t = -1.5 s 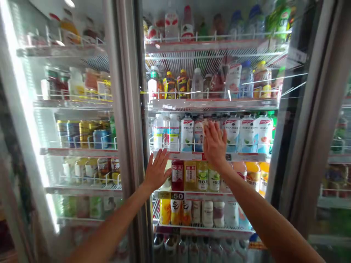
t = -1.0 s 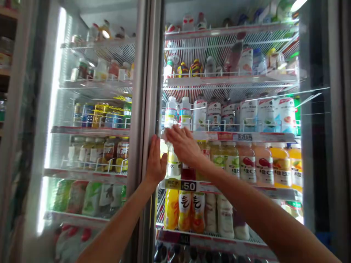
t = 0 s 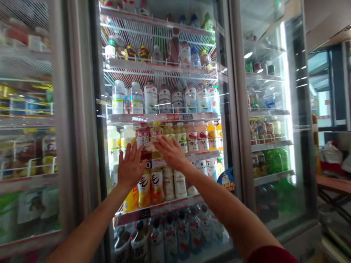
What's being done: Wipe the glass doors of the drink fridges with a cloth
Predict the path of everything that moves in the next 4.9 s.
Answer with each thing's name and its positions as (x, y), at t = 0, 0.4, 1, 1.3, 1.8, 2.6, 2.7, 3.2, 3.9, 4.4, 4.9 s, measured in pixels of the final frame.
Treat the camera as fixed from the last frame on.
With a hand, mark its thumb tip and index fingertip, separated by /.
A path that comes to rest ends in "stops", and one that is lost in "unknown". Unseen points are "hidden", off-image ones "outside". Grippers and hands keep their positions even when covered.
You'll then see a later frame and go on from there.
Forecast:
small beige cloth: (151, 146) (168, 155) (216, 155) (176, 175) (183, 181) (112, 217) (117, 192) (149, 223) (191, 185) (216, 186) (216, 161)
left hand: (147, 160)/(143, 146) (155, 165)/(148, 151) (163, 184)/(162, 171) (167, 196)/(168, 182) (149, 207)/(146, 192) (105, 246)/(95, 230) (105, 246)/(96, 230) (134, 236)/(128, 219) (172, 214)/(171, 198) (188, 202)/(189, 188) (178, 186)/(178, 172)
right hand: (173, 146)/(168, 137) (188, 155)/(183, 146) (209, 166)/(209, 156) (187, 183)/(182, 174) (186, 191)/(183, 180) (123, 224)/(111, 218) (123, 218)/(113, 209) (159, 220)/(151, 214) (192, 197)/(189, 186) (217, 188)/(216, 177) (216, 170)/(216, 160)

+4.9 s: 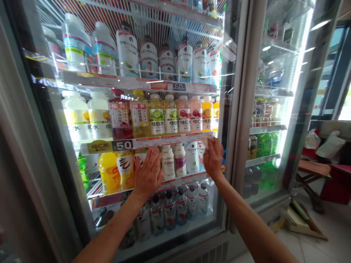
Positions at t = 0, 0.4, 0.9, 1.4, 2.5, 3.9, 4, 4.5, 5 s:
small beige cloth: (208, 142) (210, 126) (201, 112) (150, 106) (93, 56) (189, 69) (187, 70) (224, 59) (157, 26)
left hand: (162, 169)/(162, 154) (145, 159)/(140, 143) (124, 147)/(113, 128) (99, 137)/(82, 116) (47, 113)/(14, 80) (95, 92)/(77, 63) (95, 92)/(77, 63) (96, 92)/(77, 62) (63, 86)/(41, 55)
right hand: (208, 152)/(209, 141) (203, 139)/(205, 126) (189, 127)/(192, 113) (157, 120)/(154, 105) (85, 85)/(72, 61) (195, 83)/(193, 69) (196, 83)/(193, 67) (204, 68)/(207, 53) (148, 51)/(147, 32)

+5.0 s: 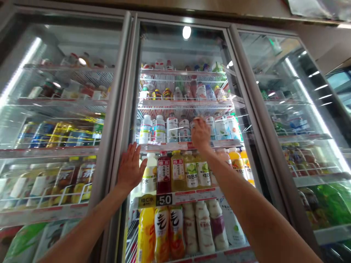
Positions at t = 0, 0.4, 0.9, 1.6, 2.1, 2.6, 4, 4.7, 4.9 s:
small beige cloth: (196, 121) (158, 127) (179, 159) (235, 167) (200, 202) (229, 207) outside (208, 249) (221, 225)
left hand: (146, 160)/(141, 145) (134, 157)/(128, 141) (159, 174)/(156, 157) (182, 196)/(182, 181) (185, 215)/(185, 197) (183, 238)/(184, 218) outside outside outside/(196, 262)
right hand: (191, 133)/(190, 123) (155, 144)/(151, 135) (185, 169)/(179, 159) (233, 182)/(230, 168) (215, 209)/(208, 194) (232, 227)/(230, 211) outside (207, 262)/(200, 246) (222, 250)/(216, 234)

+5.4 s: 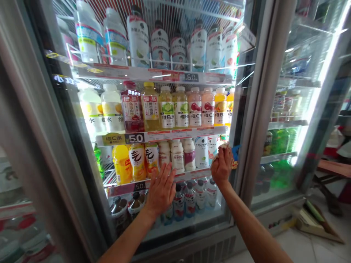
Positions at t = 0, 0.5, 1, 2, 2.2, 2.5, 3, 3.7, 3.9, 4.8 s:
small beige cloth: (223, 148) (212, 140) (217, 115) (84, 136) (90, 71) (62, 94) (98, 75) (187, 86) (227, 73) (204, 51)
left hand: (173, 183)/(176, 169) (163, 164)/(163, 149) (141, 152)/(133, 135) (85, 150)/(59, 129) (62, 150)/(23, 126) (49, 143)/(2, 115) (81, 124)/(52, 94) (133, 110)/(125, 86) (134, 110)/(126, 86) (119, 100)/(107, 75)
right hand: (217, 162)/(220, 151) (217, 147)/(218, 134) (203, 131)/(206, 116) (110, 134)/(90, 120) (93, 113)/(76, 91) (76, 123)/(52, 106) (109, 99)/(91, 75) (187, 103)/(182, 84) (217, 95)/(218, 78) (180, 78)/(181, 53)

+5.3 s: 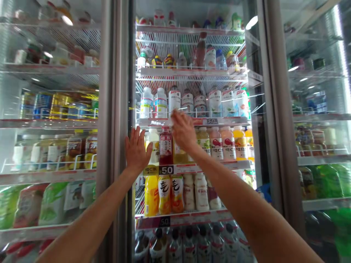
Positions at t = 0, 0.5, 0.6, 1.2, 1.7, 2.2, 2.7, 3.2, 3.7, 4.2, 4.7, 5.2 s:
small beige cloth: (175, 115) (184, 162) (216, 146) (203, 178) (222, 184) (235, 185) (163, 222) (143, 229) (192, 203) (242, 199) (258, 158) (218, 146)
left hand: (151, 144)/(145, 130) (164, 168)/(164, 153) (171, 174)/(172, 159) (184, 196)/(186, 181) (176, 214)/(179, 198) (169, 228)/(169, 210) (146, 239)/(146, 220) (132, 262)/(133, 241) (167, 235)/(168, 217) (191, 229)/(196, 213) (187, 198)/(189, 183) (165, 173)/(161, 159)
right hand: (174, 133)/(168, 120) (200, 163)/(193, 151) (211, 162)/(208, 150) (215, 189)/(212, 177) (220, 199)/(219, 187) (221, 206)/(224, 193) (173, 229)/(164, 220) (154, 244)/(145, 236) (191, 221)/(186, 207) (238, 210)/(240, 196) (243, 174)/(249, 161) (217, 159)/(218, 145)

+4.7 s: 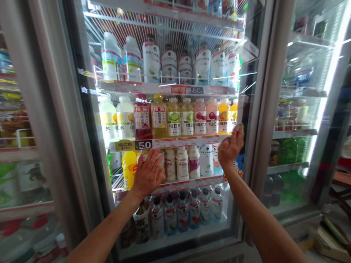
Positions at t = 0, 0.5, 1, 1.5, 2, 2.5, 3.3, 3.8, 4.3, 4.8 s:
small beige cloth: (238, 129) (199, 116) (155, 111) (118, 101) (105, 85) (100, 83) (123, 92) (133, 123) (142, 183) (149, 135)
left hand: (163, 171)/(165, 157) (137, 147)/(128, 130) (146, 136)/(142, 118) (139, 108)/(133, 93) (127, 101)/(130, 85) (131, 99)/(130, 85) (141, 105)/(141, 87) (138, 137)/(143, 123) (131, 179)/(142, 172) (148, 155)/(154, 144)
right hand: (221, 146)/(229, 133) (197, 131)/(199, 115) (162, 122)/(163, 101) (209, 116)/(217, 103) (211, 117)/(219, 104) (210, 119)/(218, 104) (209, 122)/(218, 108) (202, 131)/(211, 116) (198, 138)/(206, 123) (193, 151)/(195, 136)

